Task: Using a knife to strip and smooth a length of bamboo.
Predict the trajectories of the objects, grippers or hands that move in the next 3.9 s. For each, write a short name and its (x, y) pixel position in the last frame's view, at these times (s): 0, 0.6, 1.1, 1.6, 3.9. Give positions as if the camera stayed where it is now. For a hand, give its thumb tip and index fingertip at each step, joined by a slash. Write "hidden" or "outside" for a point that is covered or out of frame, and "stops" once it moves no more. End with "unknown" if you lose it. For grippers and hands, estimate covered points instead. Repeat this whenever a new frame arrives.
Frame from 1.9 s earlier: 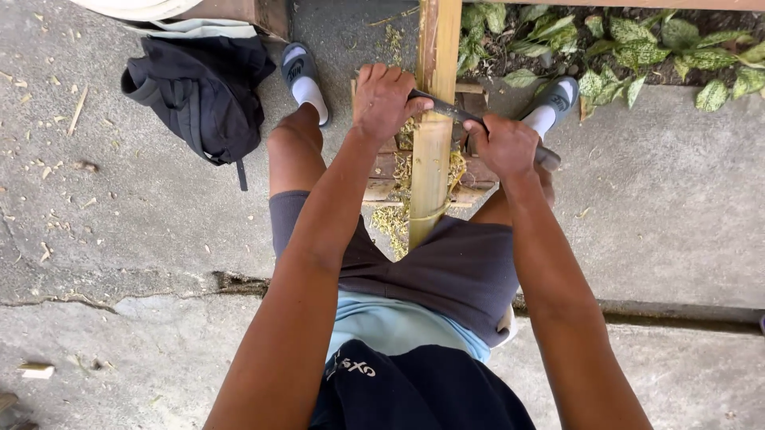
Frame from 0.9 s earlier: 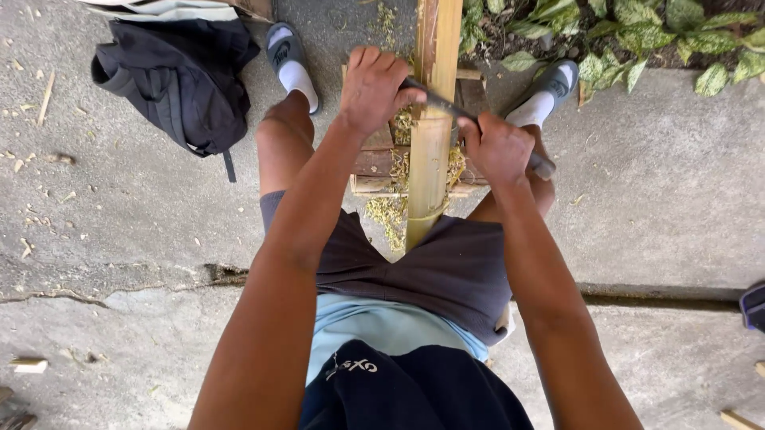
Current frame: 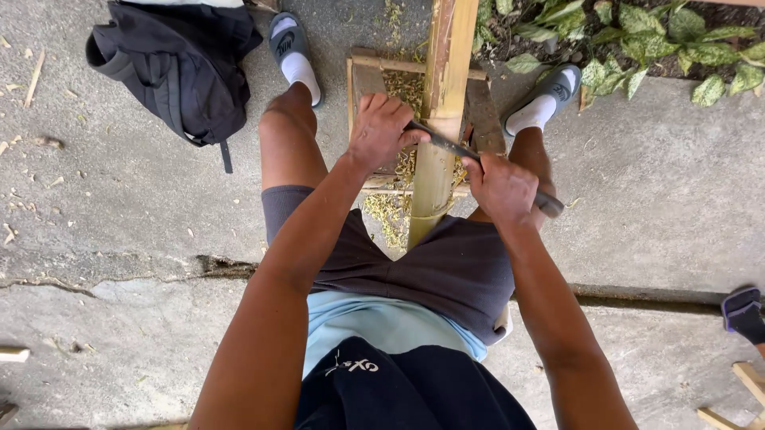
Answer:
long knife with black handle: (464, 153) (464, 149) (465, 142) (465, 138) (491, 1)
left hand: (429, 135)/(402, 120) (433, 130)/(407, 114) (434, 125)/(411, 105) (436, 129)/(409, 112) unknown
right hand: (468, 153)/(487, 170) (470, 151)/(490, 168) (471, 145)/(491, 162) (472, 149)/(491, 165) (503, 11)/(532, 33)

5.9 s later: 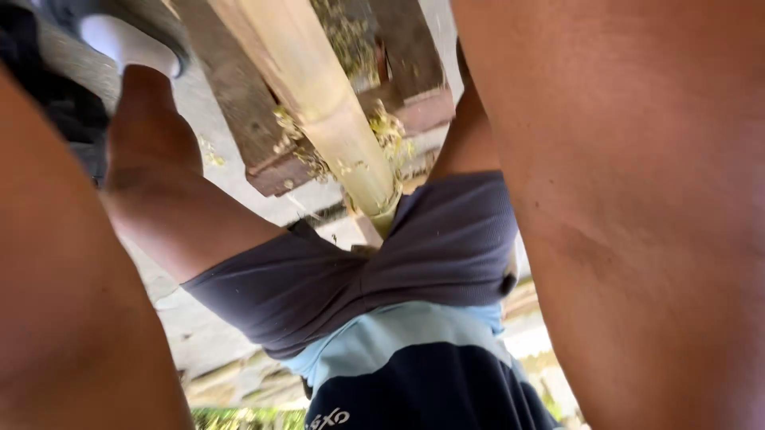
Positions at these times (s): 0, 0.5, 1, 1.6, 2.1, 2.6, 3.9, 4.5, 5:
long knife with black handle: hidden hidden (373, 34) outside outside outside (428, 223) (424, 220) (417, 206)

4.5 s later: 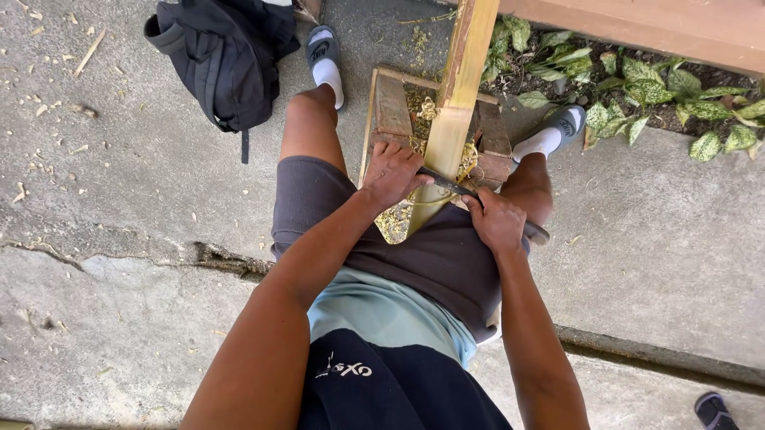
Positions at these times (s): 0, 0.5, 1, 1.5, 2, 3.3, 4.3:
long knife with black handle: (464, 192) (467, 177) outside outside outside (492, 150) (505, 89)
left hand: (431, 182)/(417, 167) (437, 163)/(422, 148) outside outside outside (455, 142)/(437, 135) (479, 79)/(461, 69)
right hand: (464, 195)/(479, 198) (471, 179)/(484, 183) outside outside outside (472, 148)/(502, 160) (495, 88)/(524, 109)

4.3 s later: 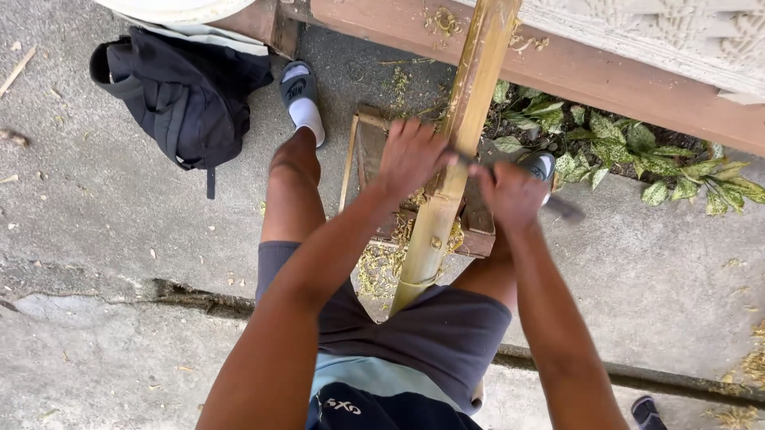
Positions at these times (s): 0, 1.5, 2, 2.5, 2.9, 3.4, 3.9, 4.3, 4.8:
long knife with black handle: (482, 168) (475, 191) (487, 141) (501, 131) (476, 190) (463, 225) (484, 155) (457, 223) (472, 179)
left hand: (458, 159)/(441, 144) (454, 177)/(439, 157) (464, 132)/(443, 118) (476, 125)/(453, 112) (450, 185)/(431, 172) (439, 213)/(419, 202) (461, 144)/(443, 127) (431, 215)/(416, 199) (454, 173)/(437, 157)
right hand: (472, 166)/(498, 186) (464, 187)/(490, 207) (475, 146)/(500, 168) (487, 137)/(512, 158) (462, 193)/(490, 210) (451, 223)/(474, 238) (472, 156)/(497, 173) (441, 222)/(465, 235) (462, 185)/(482, 203)

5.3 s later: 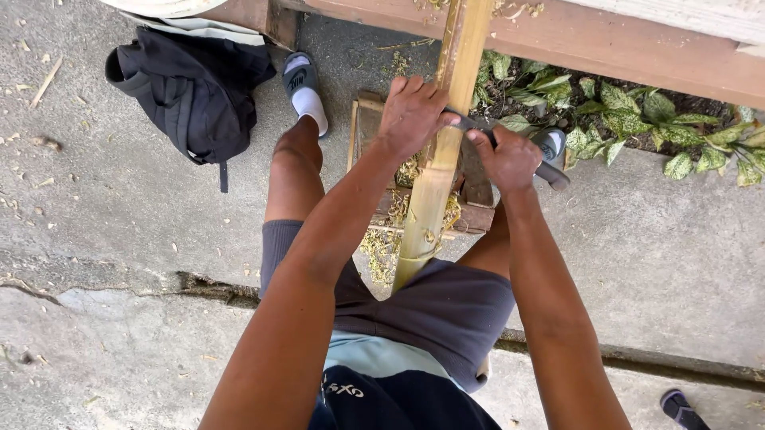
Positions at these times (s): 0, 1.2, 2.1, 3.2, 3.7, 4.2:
long knife with black handle: (480, 131) (494, 79) (514, 18) (482, 173) outside (506, 10)
left hand: (458, 124)/(443, 103) (467, 67)/(444, 55) unknown
right hand: (471, 132)/(497, 150) (486, 80)/(513, 102) (498, 28)/(527, 31) (458, 168)/(488, 177) (488, 8)/(518, 20) (491, 18)/(517, 17)

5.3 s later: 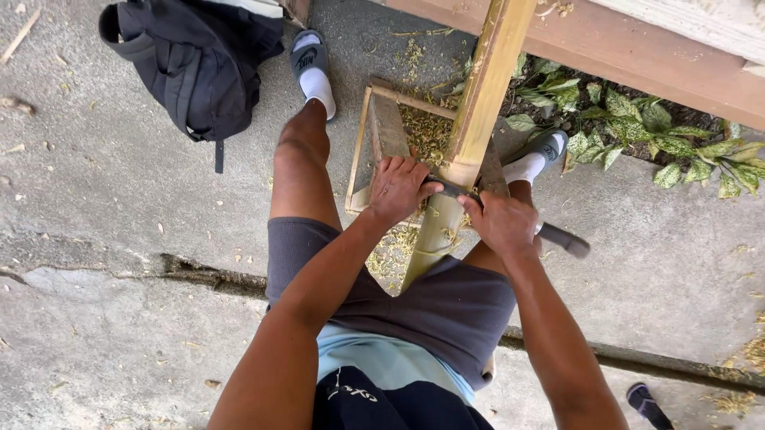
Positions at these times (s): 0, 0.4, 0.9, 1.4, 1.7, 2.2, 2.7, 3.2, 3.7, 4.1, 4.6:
long knife with black handle: (480, 201) (528, 36) (528, 40) (529, 44) (502, 109) (476, 197) (505, 154) (519, 107) (519, 100) (515, 94) (537, 70)
partly stripped bamboo pole: (467, 143) (467, 143) (467, 143) (467, 143) (467, 143) (467, 143) (467, 143) (467, 143) (456, 140) (454, 133) (473, 121)
left hand: (444, 183)/(423, 173) (480, 27)/(459, 19) unknown
right hand: (461, 196)/(486, 209) (503, 43)/(535, 63) unknown

